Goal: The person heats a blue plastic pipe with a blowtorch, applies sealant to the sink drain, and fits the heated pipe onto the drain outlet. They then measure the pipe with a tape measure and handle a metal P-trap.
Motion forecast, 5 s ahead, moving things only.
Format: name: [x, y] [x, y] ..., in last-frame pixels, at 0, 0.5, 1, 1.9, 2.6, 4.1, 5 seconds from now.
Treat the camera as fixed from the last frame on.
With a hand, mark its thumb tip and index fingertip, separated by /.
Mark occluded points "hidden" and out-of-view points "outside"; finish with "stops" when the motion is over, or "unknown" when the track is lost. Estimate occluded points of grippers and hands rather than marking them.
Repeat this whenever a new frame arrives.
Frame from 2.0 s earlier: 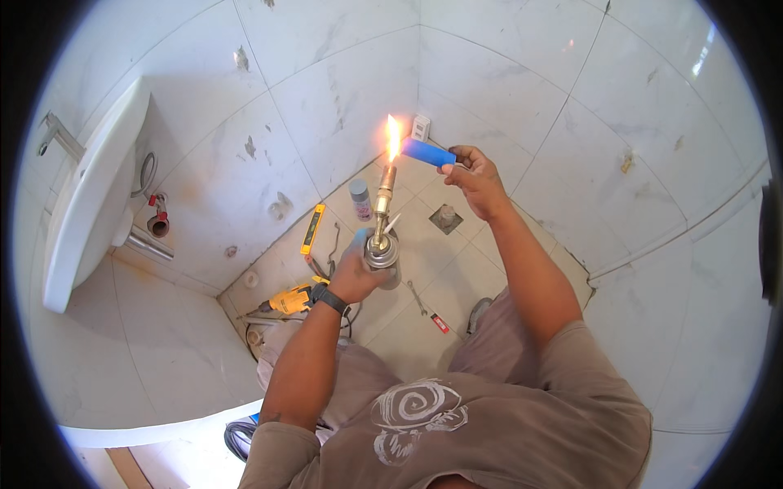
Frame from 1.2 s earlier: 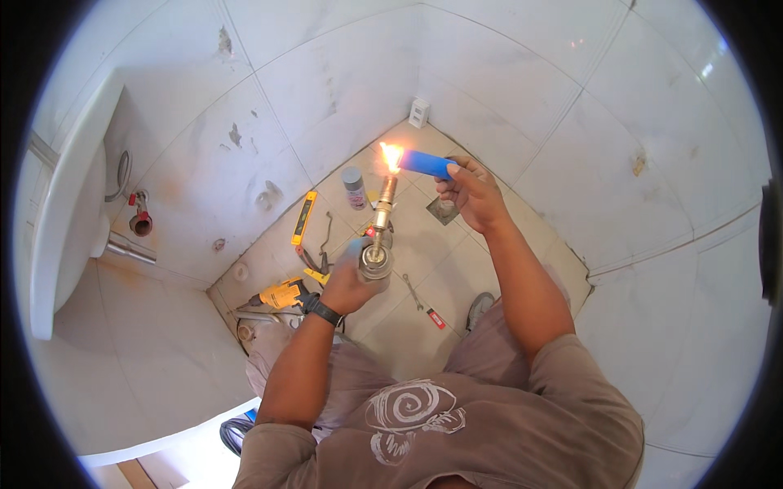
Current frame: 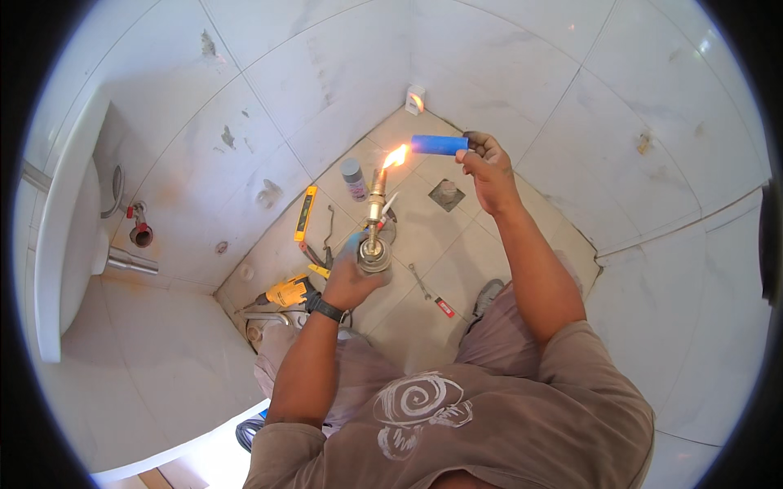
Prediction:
short blue plastic pipe: [439, 145] [440, 168] [429, 169] [422, 164] stops
right hand: [462, 146]/[461, 137] [443, 183]/[440, 160] [437, 175]/[437, 169] [430, 177]/[438, 161] [429, 174]/[438, 157] [430, 174]/[438, 157] [432, 177]/[439, 165]

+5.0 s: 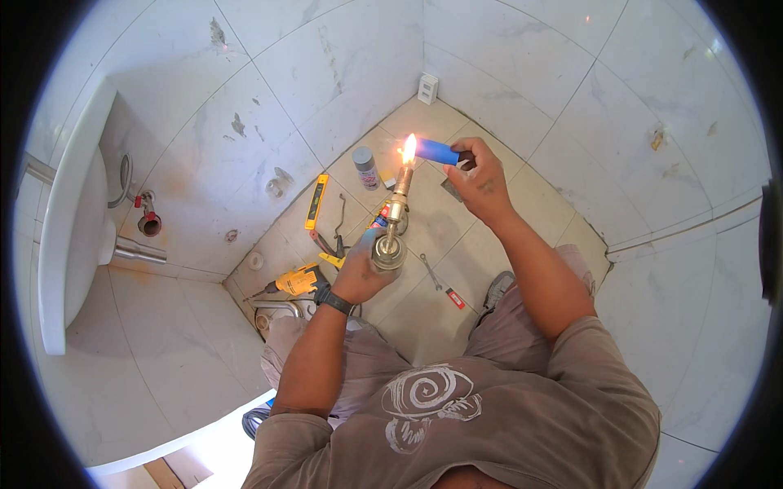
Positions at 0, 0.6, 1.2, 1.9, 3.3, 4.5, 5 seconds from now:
right hand: [446, 162]/[454, 151] [454, 147]/[450, 159] [452, 149]/[451, 157] [445, 158]/[454, 148] [455, 149]/[450, 143] [449, 151]/[448, 155] [445, 161]/[452, 150]

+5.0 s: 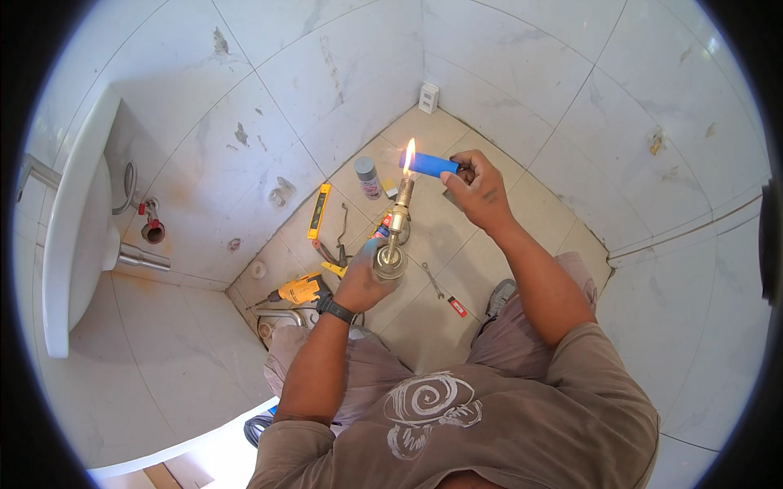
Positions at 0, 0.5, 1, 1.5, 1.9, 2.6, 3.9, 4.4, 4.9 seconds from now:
right hand: [446, 175]/[453, 163] [449, 166]/[449, 169] [447, 172]/[453, 166] [450, 166]/[452, 169] [448, 178]/[455, 155] [460, 156]/[457, 177] [447, 176]/[455, 160] [456, 159]/[455, 165] [447, 169]/[451, 166]

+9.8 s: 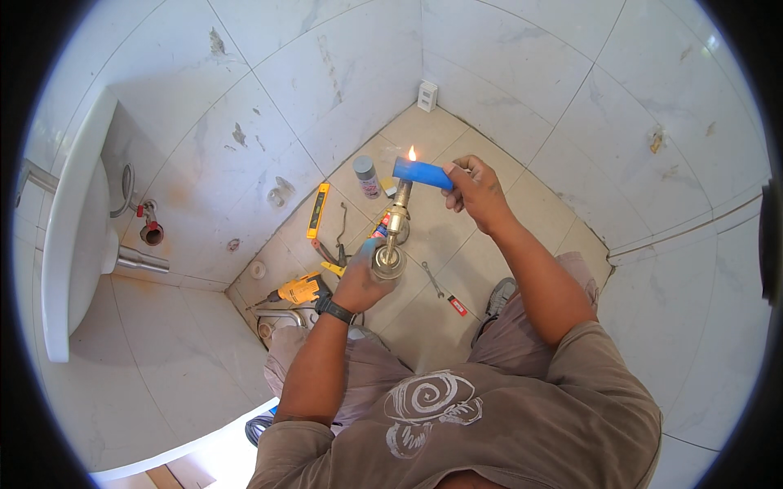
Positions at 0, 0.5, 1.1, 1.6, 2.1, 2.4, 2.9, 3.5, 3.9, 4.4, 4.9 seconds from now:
gas blowtorch: [390, 248] [393, 253] [404, 234] [441, 172] [440, 183] [438, 186] [431, 199] stops
short blue plastic pipe: [425, 174] [438, 161] [483, 143] [481, 214] [478, 215] [478, 214] [482, 213] [472, 202] stops
yellow caulking gun with sealant tube: [380, 229] [380, 229] [380, 229] [380, 229] [380, 229] [380, 229] [385, 215] [222, 250] [182, 394] [161, 408] [156, 405]
left hand: [397, 279]/[387, 241] [402, 281]/[389, 241] [414, 255]/[402, 221] [440, 221]/[427, 199] [437, 238]/[426, 217] [437, 241]/[426, 221] [381, 254]/[367, 238] [326, 226]/[309, 220] [276, 276]/[290, 271] [217, 289]/[235, 283] [210, 285]/[230, 275]
right hand: [445, 165]/[447, 172] [448, 163]/[452, 164] [488, 159]/[483, 162] [485, 219]/[489, 215] [478, 219]/[487, 213] [475, 218]/[488, 212] [485, 222]/[499, 215] [425, 228]/[416, 202] [379, 320]/[349, 286] [331, 293]/[318, 287] [319, 293]/[310, 287]

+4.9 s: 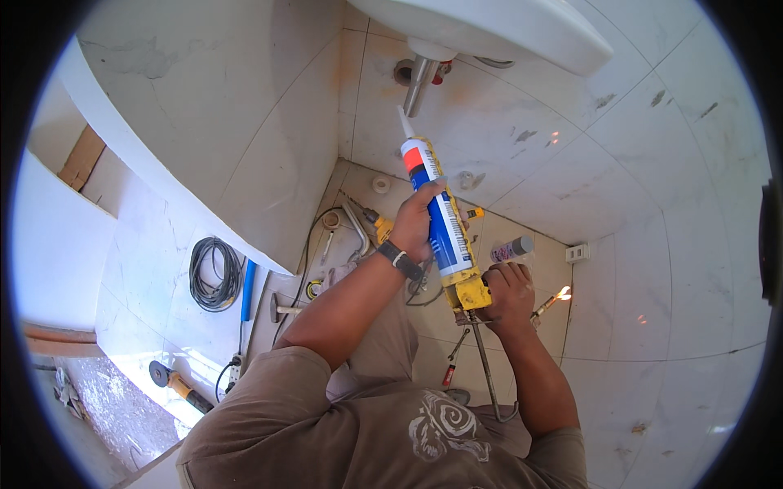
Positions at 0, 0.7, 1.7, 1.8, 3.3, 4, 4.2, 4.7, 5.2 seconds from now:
yellow caulking gun with sealant tube: [445, 229] [450, 233] [458, 247] [458, 247] [488, 249] [466, 287] [446, 298] stops
left hand: [441, 182]/[449, 196] [443, 184]/[452, 199] [450, 193]/[459, 207] [451, 194]/[460, 208] [460, 184]/[462, 204] [462, 264]/[444, 261] [445, 296]/[427, 286] [451, 280]/[447, 265] [167, 109]/[152, 95]
right hand: [478, 288]/[487, 282] [479, 291]/[490, 289] [484, 298]/[496, 298] [484, 298]/[497, 298] [452, 321]/[469, 279] [441, 310]/[454, 301] [423, 319]/[434, 321] [426, 324]/[435, 324] [413, 195]/[414, 149]

